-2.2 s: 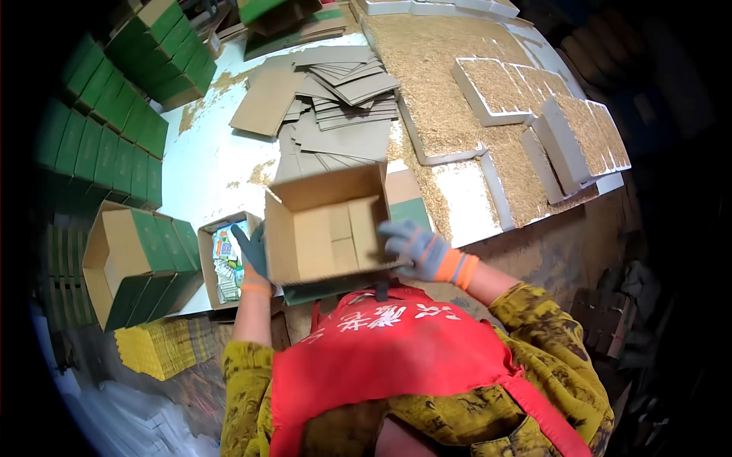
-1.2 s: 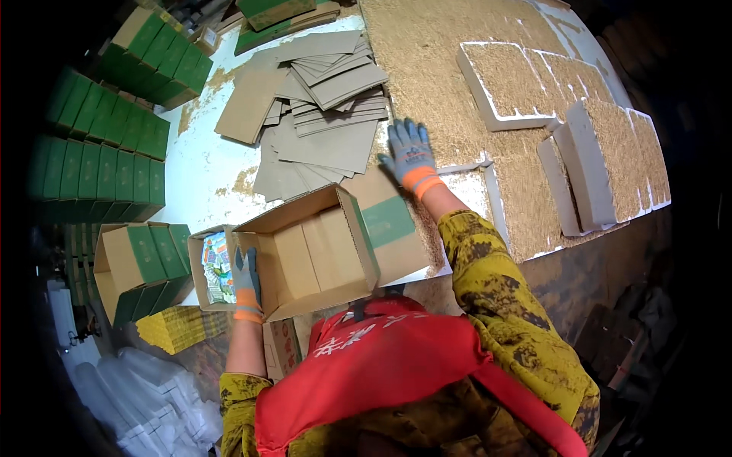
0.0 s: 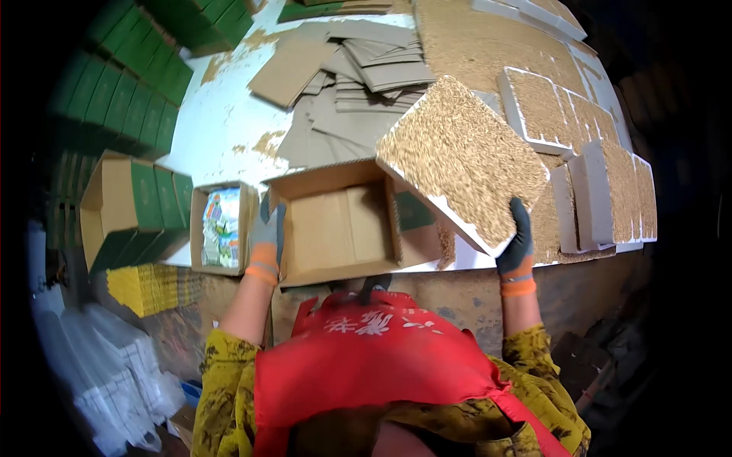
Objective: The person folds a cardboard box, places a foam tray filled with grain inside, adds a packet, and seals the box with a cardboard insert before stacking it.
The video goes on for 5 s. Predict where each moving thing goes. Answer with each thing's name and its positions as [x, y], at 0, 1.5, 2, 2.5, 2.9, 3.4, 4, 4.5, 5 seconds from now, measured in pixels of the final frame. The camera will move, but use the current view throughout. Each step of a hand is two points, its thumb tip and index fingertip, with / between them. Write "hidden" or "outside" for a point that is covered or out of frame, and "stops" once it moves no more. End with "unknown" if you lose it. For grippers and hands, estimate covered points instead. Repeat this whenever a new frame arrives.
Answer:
green and brown cardboard box: [335, 224] [342, 243] [342, 243] [347, 281] [345, 238] [344, 239] [357, 230] [156, 132] [93, 217]
foam tray filled with grain: [463, 163] [344, 246] [344, 246] [344, 246] hidden hidden hidden hidden hidden
flat cardboard insert: [349, 129] [358, 128] [353, 112] [305, 229] [330, 245] [335, 245] [361, 228] [164, 114] [94, 212]
left hand: [283, 205]/[273, 197] [220, 222]/[218, 230] [217, 222]/[218, 213] [274, 249]/[258, 231] [276, 237]/[278, 232] [269, 241]/[289, 228] [314, 244]/[298, 225] [94, 282]/[101, 266] [116, 269]/[120, 259]
right hand: [518, 204]/[505, 188] [373, 155]/[384, 119] [396, 129]/[386, 114] [375, 242]/[337, 231] [382, 270]/[348, 258] [393, 239]/[364, 217] [404, 212]/[405, 199] [223, 112]/[215, 117] [115, 176]/[144, 155]

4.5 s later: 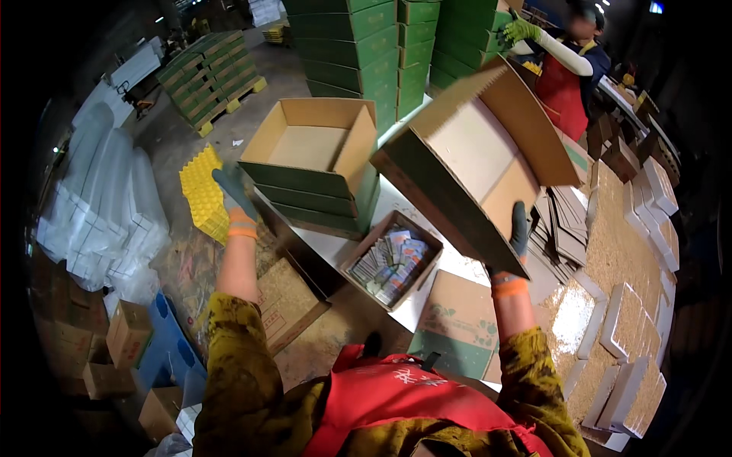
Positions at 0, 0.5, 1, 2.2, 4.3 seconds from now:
green and brown cardboard box: [478, 166] [296, 125] [318, 119] stops
flat cardboard insert: [471, 149] [287, 118] hidden hidden hidden
green and brown cardboard box: [457, 331] [457, 331] [457, 331] [579, 365] [506, 330]
left hand: [221, 169]/[235, 162] [242, 180]/[249, 175] [405, 306]/[408, 277] [491, 311]/[494, 304] [452, 258]/[461, 269]
right hand: [520, 205]/[497, 194] [346, 121]/[374, 133] [489, 301]/[494, 294] [574, 357]/[609, 347] [505, 390]/[514, 378]

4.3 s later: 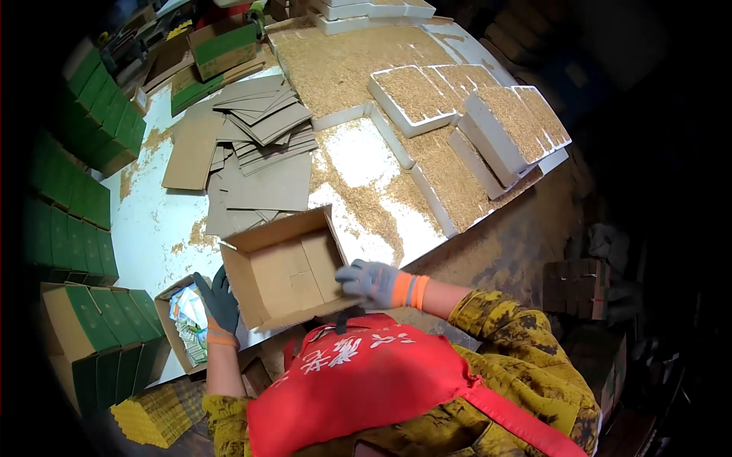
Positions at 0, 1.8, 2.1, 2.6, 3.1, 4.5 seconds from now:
green and brown cardboard box: [288, 268] [318, 278] [319, 259] [309, 274] stops
foam tray filled with grain: [334, 94] [307, 264] [313, 261] [307, 274] [307, 274] hidden
small colorful packet: hidden hidden hidden [185, 331] [205, 286] hidden
flat cardboard insert: [269, 183] [269, 183] [269, 183] [269, 183] [265, 179] [308, 283]
left hand: [204, 279]/[224, 269] [257, 256]/[266, 251] [197, 305]/[188, 304] [176, 337]/[177, 340] [199, 304]/[201, 295] [194, 341]/[172, 341]
right hand: [357, 301]/[346, 288] [360, 246]/[364, 207] [369, 247]/[372, 230] [286, 188]/[287, 173] [307, 180]/[288, 168] [352, 280]/[336, 281]

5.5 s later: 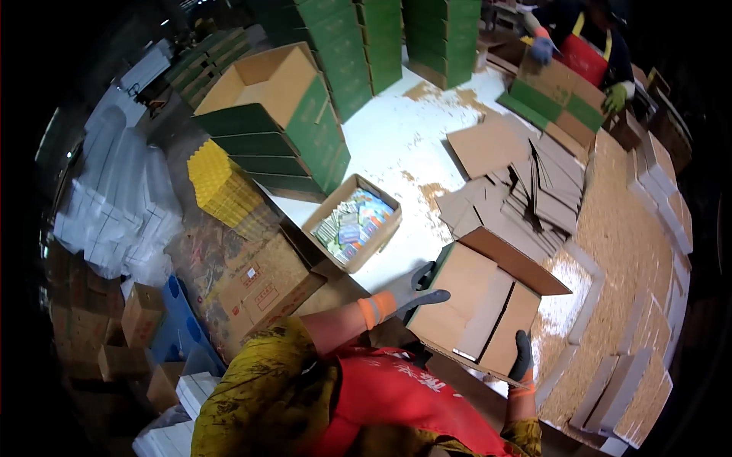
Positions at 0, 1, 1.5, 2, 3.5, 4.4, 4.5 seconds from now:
green and brown cardboard box: [480, 303] [257, 68] [242, 63] stops
left hand: [447, 294]/[437, 266] [218, 127]/[219, 122] [210, 160]/[205, 153] [405, 294]/[416, 283] [450, 423]/[459, 422] outside outside
right hand: [523, 331]/[513, 318] [297, 53]/[313, 69] [325, 189]/[343, 163] [506, 302]/[520, 291] [309, 399]/[308, 397] outside outside

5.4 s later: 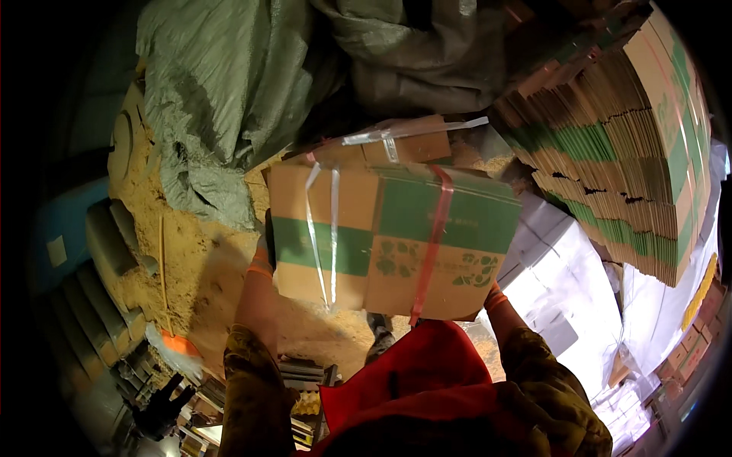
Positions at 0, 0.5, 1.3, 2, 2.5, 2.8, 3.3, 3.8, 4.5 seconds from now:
bundle of flattened boxes: [389, 240] [394, 328] outside outside outside outside outside outside outside
white plastic strap: [323, 234] [325, 295] outside outside outside outside outside outside hidden
pink plastic strap: [432, 242] [443, 349] outside outside outside outside outside outside hidden
left hand: [277, 215]/[293, 212] [281, 266]/[298, 258] outside/[479, 456] outside outside outside outside outside outside

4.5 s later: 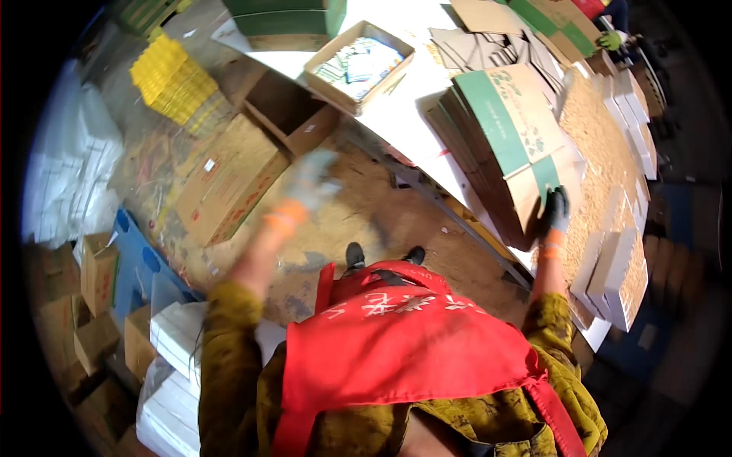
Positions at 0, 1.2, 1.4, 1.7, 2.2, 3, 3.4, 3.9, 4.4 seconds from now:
bundle of flattened boxes: [509, 149] [472, 189] [470, 178] [484, 178] [490, 167] [509, 160] [506, 160] [501, 161] [498, 229]
pink plastic strap: hidden [216, 185] [184, 273] [148, 263] hidden hidden hidden hidden hidden
green and brown cardboard box: hidden hidden hidden hidden hidden [490, 162] [497, 164] [486, 164] [528, 151]
left hand: [330, 188]/[327, 153] [164, 201]/[166, 202] [138, 262]/[136, 269] [89, 256]/[77, 286] [399, 84]/[386, 73] [392, 105]/[388, 115] [441, 87]/[433, 92] [429, 92]/[417, 100] [452, 59]/[438, 58]
right hand: [559, 198]/[563, 189] [546, 198]/[550, 190] [546, 197]/[550, 190] [547, 205]/[551, 196] [567, 210]/[566, 206] [565, 201]/[561, 198] [549, 233]/[542, 224] [539, 232]/[529, 223] [580, 204]/[583, 197]

